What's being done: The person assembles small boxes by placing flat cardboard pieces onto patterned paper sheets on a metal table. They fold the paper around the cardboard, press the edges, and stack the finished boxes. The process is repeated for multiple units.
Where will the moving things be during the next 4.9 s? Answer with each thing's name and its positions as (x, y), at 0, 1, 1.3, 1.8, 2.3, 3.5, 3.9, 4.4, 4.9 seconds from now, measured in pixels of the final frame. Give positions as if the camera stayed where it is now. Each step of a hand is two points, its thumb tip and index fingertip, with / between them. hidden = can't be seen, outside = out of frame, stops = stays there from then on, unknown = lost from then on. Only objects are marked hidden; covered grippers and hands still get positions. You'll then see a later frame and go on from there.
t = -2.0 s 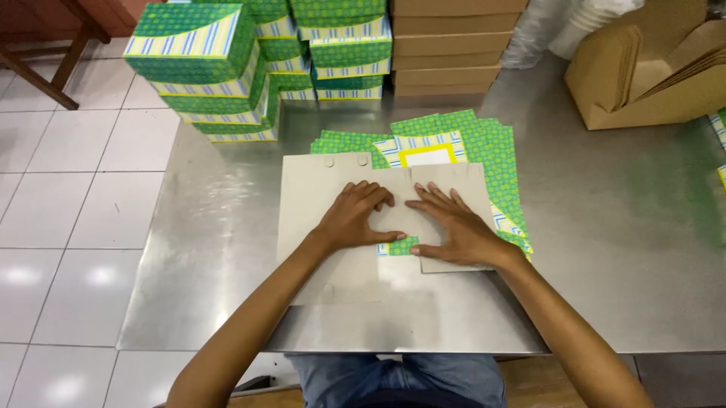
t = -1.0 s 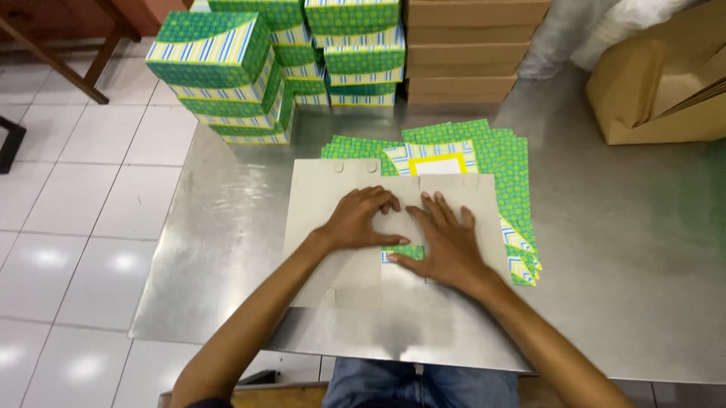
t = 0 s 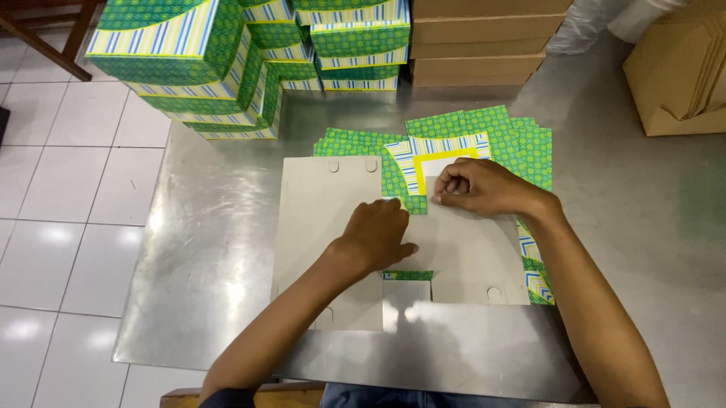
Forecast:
flat green patterned cardboard box blank with gray back: (405, 241) (404, 243) (404, 243) (403, 243) (403, 244) (402, 240) (401, 217) (417, 222) (432, 254)
left hand: (408, 252)/(396, 229) (436, 246)/(405, 249) (440, 246)/(406, 250) (439, 250)/(406, 246) (442, 250)/(407, 237) (395, 199)/(398, 193) (398, 172)/(401, 168) (410, 266)/(411, 273) (410, 310)/(423, 317)
right hand: (432, 203)/(440, 200) (392, 196)/(438, 177) (418, 200)/(442, 191) (419, 201)/(439, 190) (389, 195)/(436, 180) (413, 284)/(411, 255) (408, 272)/(404, 262) (405, 200)/(403, 217) (488, 141)/(433, 181)

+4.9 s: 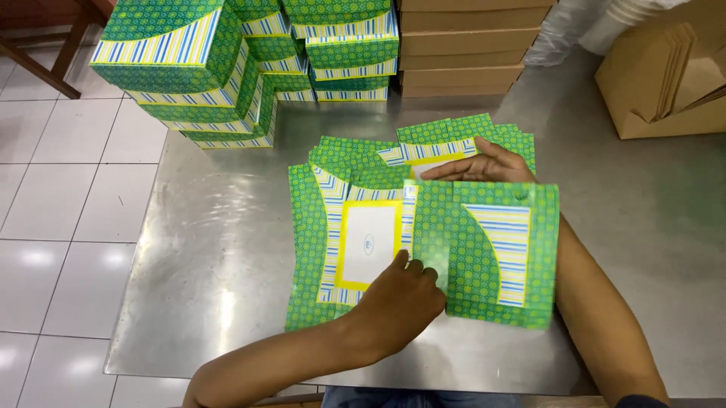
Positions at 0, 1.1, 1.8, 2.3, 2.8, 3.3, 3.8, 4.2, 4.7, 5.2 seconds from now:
flat green patterned cardboard box blank with gray back: (427, 247) (414, 244) (411, 241) (409, 244) stops
left hand: (407, 304)/(419, 310) (408, 271)/(409, 237) (408, 273)/(415, 227) (412, 276)/(422, 235) (412, 277)/(420, 234) stops
right hand: (475, 137)/(425, 178) (417, 209)/(412, 210) (434, 211)/(431, 204) (413, 206)/(427, 172) (390, 205)/(421, 169) (431, 208)/(433, 170) (415, 210)/(428, 168) (397, 207)/(427, 167) (395, 206)/(422, 164) (427, 208)/(427, 168)

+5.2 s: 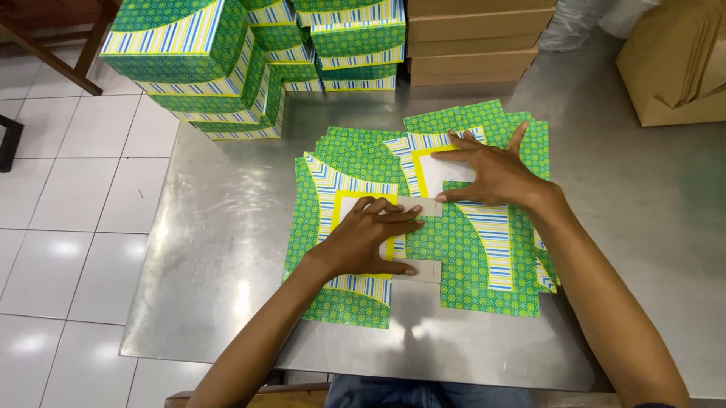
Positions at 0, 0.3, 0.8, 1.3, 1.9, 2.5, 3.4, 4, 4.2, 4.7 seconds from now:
left hand: (416, 273)/(422, 226) (414, 273)/(425, 227) (411, 270)/(422, 218) (409, 259)/(419, 218) stops
right hand: (434, 198)/(434, 158) (426, 203)/(431, 160) (431, 267)/(422, 183) (426, 280)/(420, 181) (391, 275)/(422, 183) (403, 279)/(421, 183) (386, 272)/(424, 174) (407, 278)/(425, 183) (417, 276)/(425, 183) (407, 275)/(427, 183)

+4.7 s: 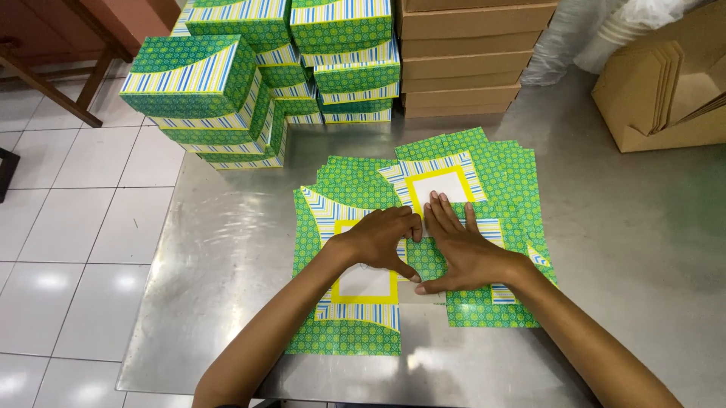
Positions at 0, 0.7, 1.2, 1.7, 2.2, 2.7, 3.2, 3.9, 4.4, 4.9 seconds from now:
flat green patterned cardboard box blank with gray back: (420, 262) (420, 262) (421, 257) (406, 231) (387, 205) (431, 247) (433, 280) (430, 277) stops
left hand: (413, 282)/(414, 244) (411, 272)/(414, 239) (397, 222)/(409, 216) (396, 186)/(400, 183) (404, 219)/(408, 218) (404, 288)/(404, 279) (408, 315)/(409, 312) (422, 299)/(423, 292) (420, 297)/(421, 250) (421, 299)/(420, 257)
right hand: (409, 298)/(424, 209) (411, 297)/(426, 210) (430, 296)/(425, 285) (416, 289)/(412, 276) (424, 234)/(417, 219) (487, 178)/(457, 202) (496, 198)/(464, 221) (447, 255)/(440, 249) (432, 254)/(414, 236) (465, 275)/(450, 244)

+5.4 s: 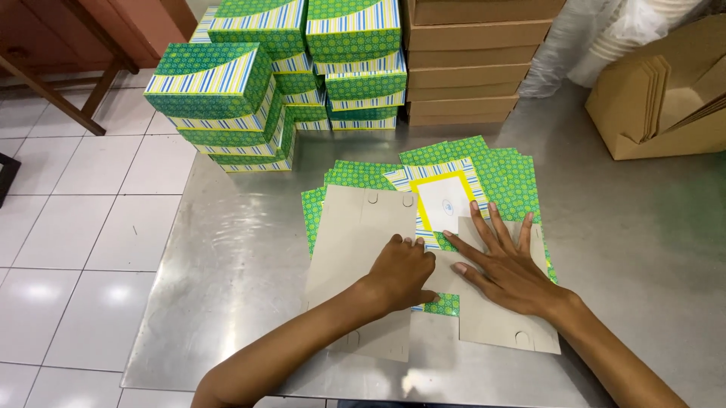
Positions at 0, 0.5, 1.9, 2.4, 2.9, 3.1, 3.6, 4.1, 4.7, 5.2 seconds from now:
flat green patterned cardboard box blank with gray back: (433, 273) (438, 277) (426, 290) stops
left hand: (430, 296)/(423, 265) (420, 312)/(438, 308) (476, 270)/(448, 212) (446, 271)/(436, 216) (441, 241)/(436, 192) (434, 222)/(441, 204) (425, 238)/(438, 194) (424, 251)/(432, 220) (426, 259)/(430, 223) (425, 259)/(429, 223)
right hand: (455, 265)/(442, 236) (457, 229)/(457, 227) (494, 254)/(498, 234) (490, 260)/(502, 233) (467, 233)/(460, 209) (455, 242)/(443, 220) (457, 240)/(443, 225) (444, 213)/(439, 185) (446, 240)/(440, 183) (445, 267)/(436, 183)

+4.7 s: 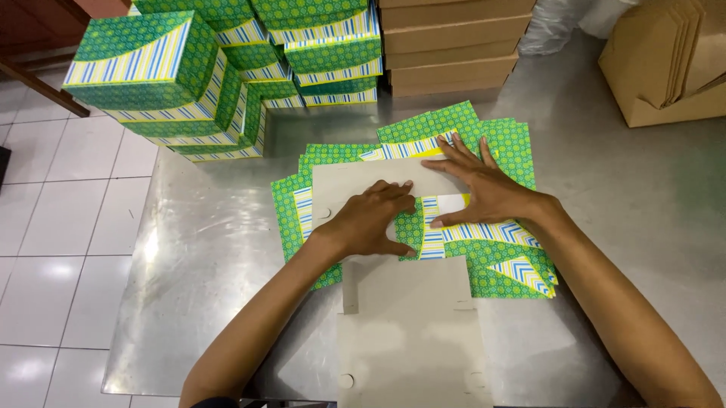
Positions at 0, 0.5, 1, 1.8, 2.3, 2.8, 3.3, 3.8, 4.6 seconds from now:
left hand: (407, 254)/(412, 213) (406, 254)/(411, 213) (407, 255)/(412, 214) (408, 255)/(412, 215) (408, 256)/(411, 216) (408, 254)/(411, 216) (409, 257)/(414, 207) (405, 253)/(414, 210) (332, 203)/(323, 155)
right hand: (429, 232)/(424, 165) (428, 262)/(419, 166) (431, 210)/(423, 169) (431, 260)/(420, 164) (431, 232)/(424, 170) (434, 194)/(425, 169) (432, 233)/(426, 168) (430, 261)/(423, 166) (430, 209)/(420, 167)

